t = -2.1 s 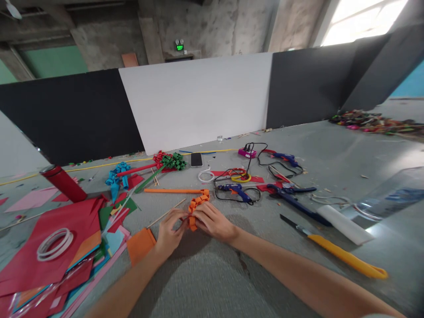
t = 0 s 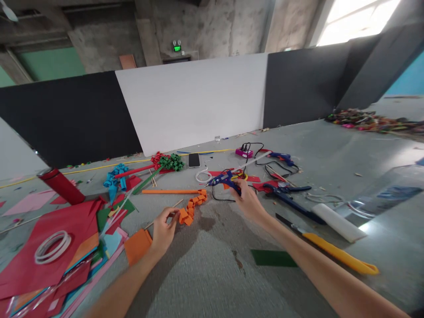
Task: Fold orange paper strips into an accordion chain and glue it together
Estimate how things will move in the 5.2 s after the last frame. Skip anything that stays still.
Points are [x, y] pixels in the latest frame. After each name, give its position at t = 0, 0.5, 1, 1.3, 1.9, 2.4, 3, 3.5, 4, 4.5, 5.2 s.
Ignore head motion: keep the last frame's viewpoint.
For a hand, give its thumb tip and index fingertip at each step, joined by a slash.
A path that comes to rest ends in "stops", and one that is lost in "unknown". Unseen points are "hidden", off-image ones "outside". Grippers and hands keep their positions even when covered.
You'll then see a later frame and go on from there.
blue hot glue gun: [225, 180] [218, 183] [216, 185] [216, 186] [216, 187] [215, 187] [215, 188] stops
left hand: [179, 213]/[180, 212] [179, 213]/[181, 213] [184, 220]/[186, 216] [184, 218]/[189, 217] [178, 213]/[181, 216] [177, 211]/[177, 216] [171, 210]/[172, 202] [206, 206]/[209, 203] [220, 194]/[217, 193] [222, 195]/[218, 194] [222, 197]/[217, 196]
right hand: [231, 188]/[231, 182] [221, 198]/[221, 189] [220, 199]/[220, 191] [220, 200]/[219, 192] [220, 200]/[219, 192] [219, 201]/[218, 193] [219, 201]/[218, 193] [217, 205]/[217, 195] [224, 201]/[224, 191] [239, 191]/[238, 187] [239, 188]/[237, 190]

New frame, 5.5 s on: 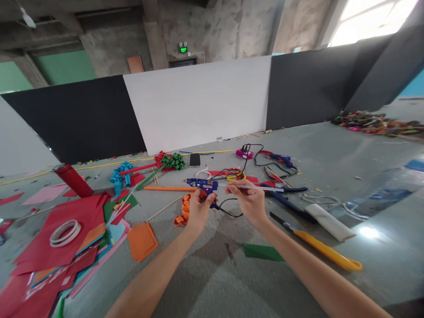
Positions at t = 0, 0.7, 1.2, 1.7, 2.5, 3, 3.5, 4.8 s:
blue hot glue gun: [205, 185] [206, 186] [205, 185] [210, 185] [226, 182] [220, 186] stops
left hand: [216, 193]/[212, 193] [217, 193]/[212, 194] [216, 193]/[212, 193] [208, 192]/[208, 189] [161, 243]/[167, 245] [137, 253]/[134, 242] [136, 253]/[135, 243] unknown
right hand: [230, 186]/[230, 186] [231, 185]/[230, 189] [231, 185]/[228, 186] [213, 196]/[207, 195] [219, 190]/[225, 193] [218, 194]/[221, 193] stops

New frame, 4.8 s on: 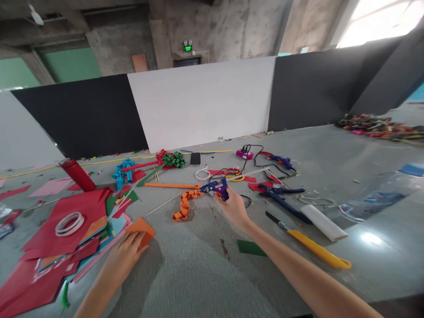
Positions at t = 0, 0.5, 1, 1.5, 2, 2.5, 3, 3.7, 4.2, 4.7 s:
blue hot glue gun: [217, 187] [217, 188] [217, 188] [216, 188] [216, 188] [223, 185] [214, 191] [206, 198] stops
orange paper sheet: hidden [141, 230] [141, 229] [140, 231] [137, 227] [181, 193] [184, 205] [192, 214] stops
right hand: [216, 194]/[219, 194] [216, 194]/[218, 194] [216, 194]/[218, 194] [216, 195]/[218, 195] [215, 195]/[218, 195] [219, 190]/[224, 196] [209, 199]/[216, 201] [206, 207]/[210, 208] stops

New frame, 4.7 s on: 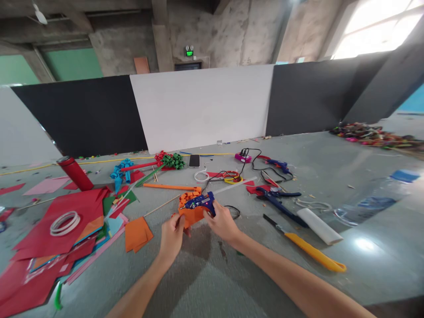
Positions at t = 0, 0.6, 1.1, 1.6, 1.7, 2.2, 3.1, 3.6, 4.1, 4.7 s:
blue hot glue gun: [203, 201] [203, 201] [203, 201] [205, 198] [206, 198] [208, 195] [213, 190] [216, 188] [219, 186] [216, 188]
orange paper sheet: [192, 216] [193, 215] [192, 215] [190, 213] [190, 212] [188, 211] [187, 208] stops
left hand: [184, 215]/[188, 228] [185, 216]/[188, 227] [184, 215]/[187, 227] [182, 213]/[186, 225] [182, 213]/[186, 226] [181, 212]/[184, 224] stops
right hand: [206, 210]/[207, 210] [206, 210]/[206, 210] [206, 209]/[206, 209] [207, 206]/[208, 206] [208, 206]/[208, 206] [211, 204]/[210, 203] [215, 199]/[215, 198] [217, 197]/[218, 197] [218, 193]/[221, 193] [218, 196]/[219, 198]

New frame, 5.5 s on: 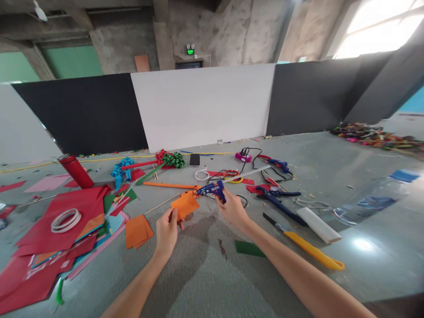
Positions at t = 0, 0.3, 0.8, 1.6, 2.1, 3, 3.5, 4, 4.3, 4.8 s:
blue hot glue gun: [214, 188] [212, 191] [210, 194] [218, 188] [221, 194] stops
orange paper sheet: [185, 205] [181, 203] [177, 202] [177, 201] [190, 204] [202, 207] [203, 209] [204, 210] [203, 210] [200, 211]
left hand: [177, 208]/[181, 219] [174, 207]/[179, 219] [170, 206]/[174, 218] [171, 206]/[173, 216] [183, 211]/[182, 218] [191, 218]/[197, 222] [198, 222]/[195, 217] [196, 221]/[196, 221] stops
right hand: [217, 197]/[217, 196] [216, 198]/[214, 194] [215, 200]/[212, 196] [218, 194]/[221, 193] [198, 218]/[198, 197] [203, 211]/[203, 207] [200, 211]/[201, 209] [199, 211]/[201, 213] [199, 211]/[201, 213] [205, 203]/[204, 207]

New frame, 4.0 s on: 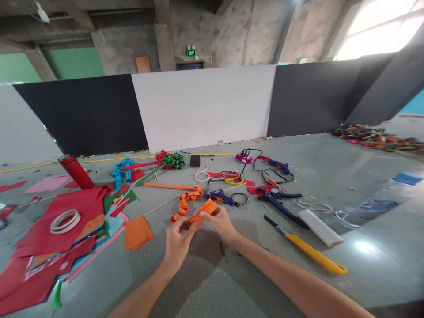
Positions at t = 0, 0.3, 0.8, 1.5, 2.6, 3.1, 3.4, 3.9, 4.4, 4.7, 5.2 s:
left hand: [197, 222]/[196, 223] [197, 222]/[196, 223] [194, 220]/[194, 222] [191, 218]/[192, 222] [198, 220]/[202, 228] [196, 219]/[202, 228] [196, 219]/[202, 227] [197, 220]/[203, 230] stops
right hand: [199, 213]/[201, 214] [199, 213]/[201, 214] [206, 205]/[205, 209] [205, 205]/[203, 208] [203, 207]/[205, 214] [203, 207]/[204, 214] [199, 212]/[200, 216] [197, 216]/[196, 222] [198, 214]/[197, 222] [196, 217]/[196, 222] [197, 213]/[197, 220]

